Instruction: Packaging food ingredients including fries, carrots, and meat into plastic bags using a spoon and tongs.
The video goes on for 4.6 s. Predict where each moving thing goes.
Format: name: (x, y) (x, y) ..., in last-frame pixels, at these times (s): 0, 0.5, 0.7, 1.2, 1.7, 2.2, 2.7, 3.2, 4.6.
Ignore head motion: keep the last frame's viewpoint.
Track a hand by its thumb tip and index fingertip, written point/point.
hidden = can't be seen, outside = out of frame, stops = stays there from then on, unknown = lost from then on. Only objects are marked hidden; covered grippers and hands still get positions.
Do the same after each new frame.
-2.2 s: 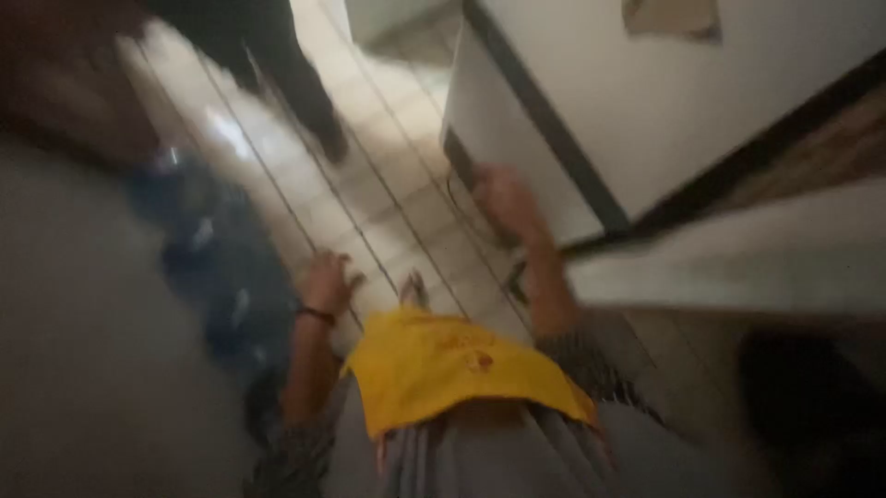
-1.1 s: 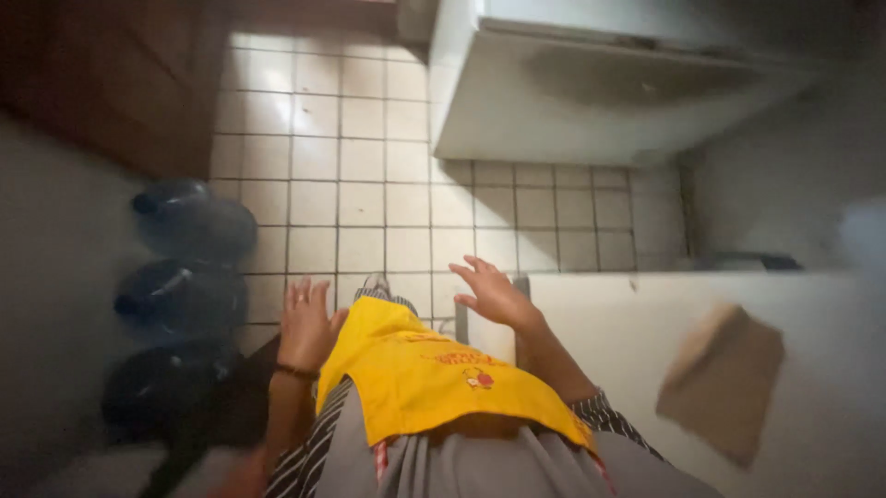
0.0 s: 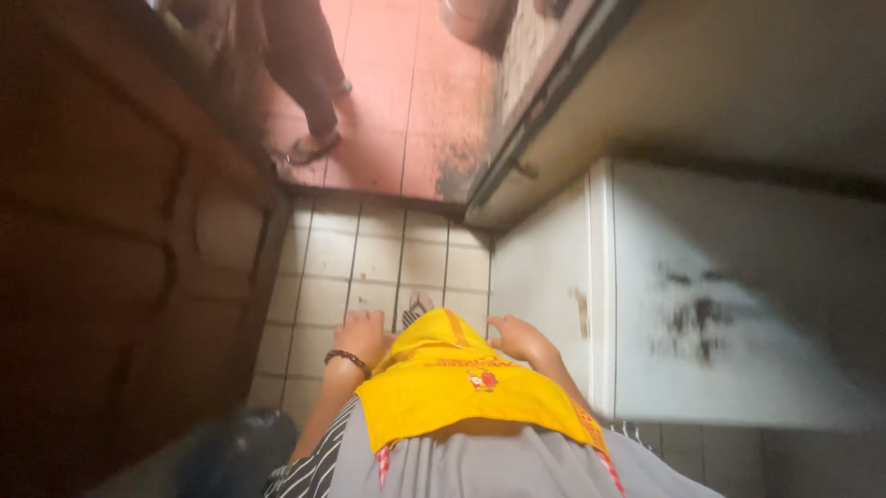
left hand: (393, 338)/(378, 322) (370, 117)/(362, 103) outside outside outside outside outside outside outside
right hand: (492, 343)/(490, 319) (434, 69)/(427, 49) outside outside outside outside outside outside outside

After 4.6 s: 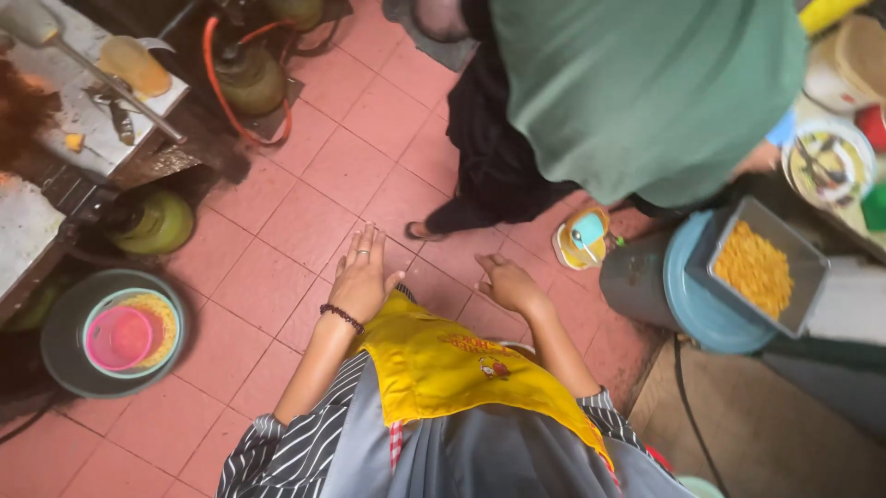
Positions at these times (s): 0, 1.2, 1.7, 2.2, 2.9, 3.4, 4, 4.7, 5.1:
left hand: (402, 274)/(379, 231) outside outside outside outside outside outside outside outside
right hand: (478, 289)/(478, 259) (449, 20)/outside outside outside outside outside outside outside outside

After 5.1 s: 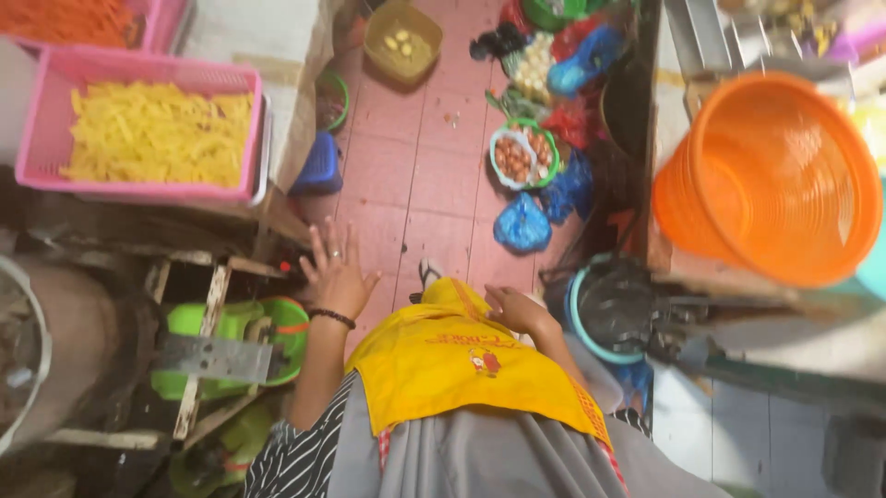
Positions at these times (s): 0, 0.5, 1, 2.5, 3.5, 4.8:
left hand: (381, 274)/(352, 221) (327, 138)/(266, 90) outside (259, 22)/(220, 52) outside outside
right hand: (488, 313)/(488, 283) (435, 100)/(423, 67) outside outside outside outside

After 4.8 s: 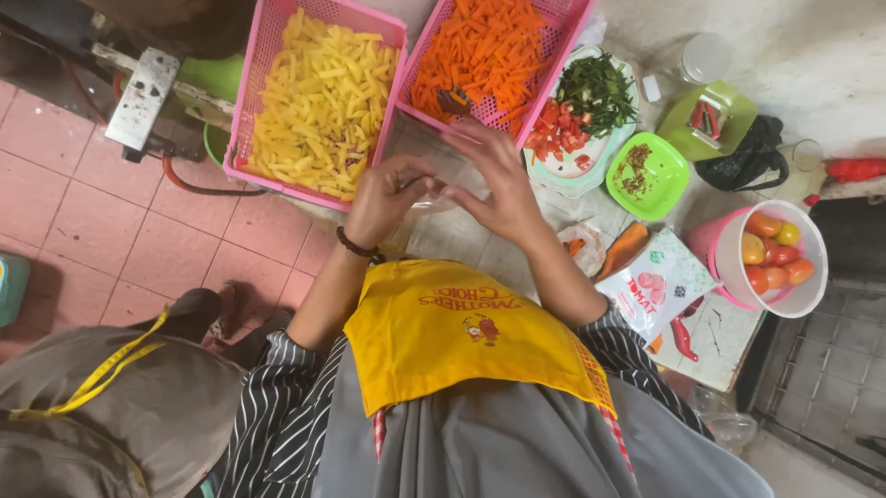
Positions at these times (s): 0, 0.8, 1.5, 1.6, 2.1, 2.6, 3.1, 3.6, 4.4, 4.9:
small clear plastic bag: (440, 183) (527, 184) (515, 164) (509, 155) (464, 223) (409, 187) (337, 164) (187, 146) (162, 115) (232, 119)
metal spoon: (458, 105) (458, 105) (458, 105) (458, 105) (458, 105) (458, 105) (458, 105) (472, 88) (336, 150) (352, 147)
left hand: (427, 178)/(429, 169) (463, 178)/(441, 153) (487, 202)/(467, 209) (492, 210)/(469, 212) (418, 215)/(425, 219) (407, 186)/(394, 165) (302, 141)/(302, 135) (182, 167)/(157, 135) (136, 131)/(136, 104) (211, 117)/(215, 101)
right hand: (446, 181)/(453, 145) (565, 142)/(557, 142) (491, 229)/(509, 192) (496, 214)/(498, 206) (510, 203)/(473, 209) (430, 176)/(433, 189) (393, 147)/(386, 136) (496, 99)/(503, 105) (354, 163)/(355, 157) (372, 167)/(372, 163)

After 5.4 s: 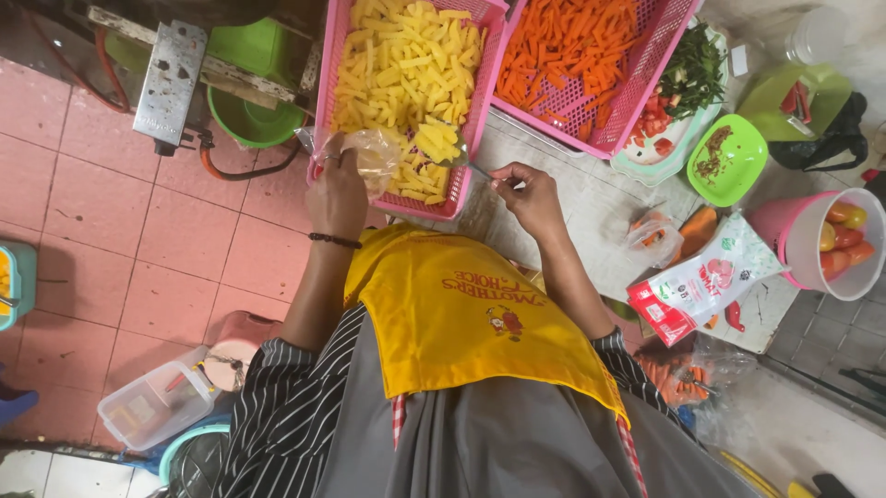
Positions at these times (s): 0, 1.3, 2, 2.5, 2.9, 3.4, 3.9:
small clear plastic bag: (365, 158) (297, 151) (297, 151) (287, 158) (273, 163) (291, 159) (450, 125)
metal spoon: (468, 162) (424, 144) (408, 145) (386, 136) (366, 145) (383, 138) (472, 150)
left hand: (350, 163)/(348, 148) (272, 178)/(271, 145) (271, 178)/(272, 145) (267, 178)/(264, 152) (250, 186)/(248, 156) (272, 181)/(268, 149) (431, 150)/(427, 103)
right hand: (494, 182)/(494, 177) (451, 167)/(451, 160) (436, 168)/(436, 161) (415, 160)/(415, 154) (398, 169)/(396, 161) (417, 169)/(413, 162) (500, 199)/(493, 177)

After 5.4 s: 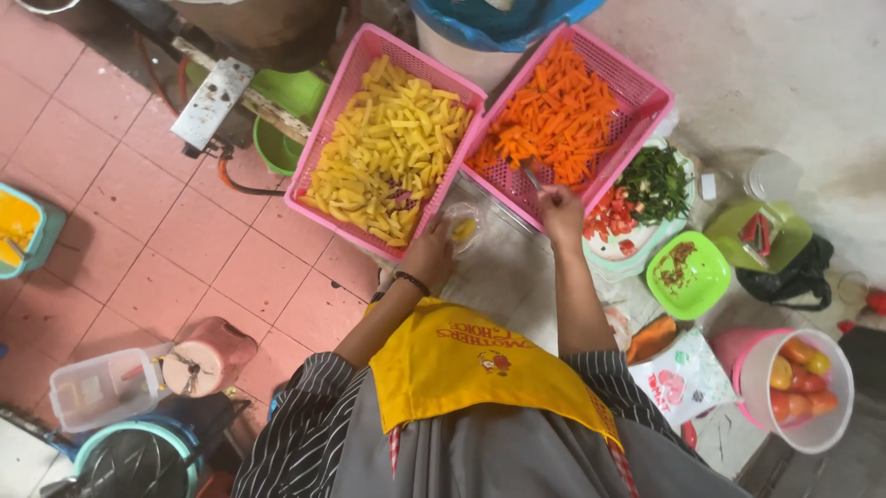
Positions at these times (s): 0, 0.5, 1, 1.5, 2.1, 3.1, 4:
small clear plastic bag: (464, 225) (455, 240) (449, 236) (470, 216) (488, 222) (403, 230) hidden
metal spoon: (532, 176) (553, 201) (549, 217) (552, 212) (512, 235) (457, 207) hidden
left hand: (450, 245)/(449, 220) (446, 248)/(448, 239) (442, 251)/(443, 238) (457, 229)/(464, 205) (468, 230)/(469, 195) (208, 278)/(174, 246) (27, 308)/(18, 308)
right hand: (541, 192)/(541, 189) (566, 215)/(575, 218) (559, 229)/(568, 234) (559, 236)/(568, 241) (529, 270)/(523, 249) (285, 245)/(272, 211) (40, 235)/(21, 229)

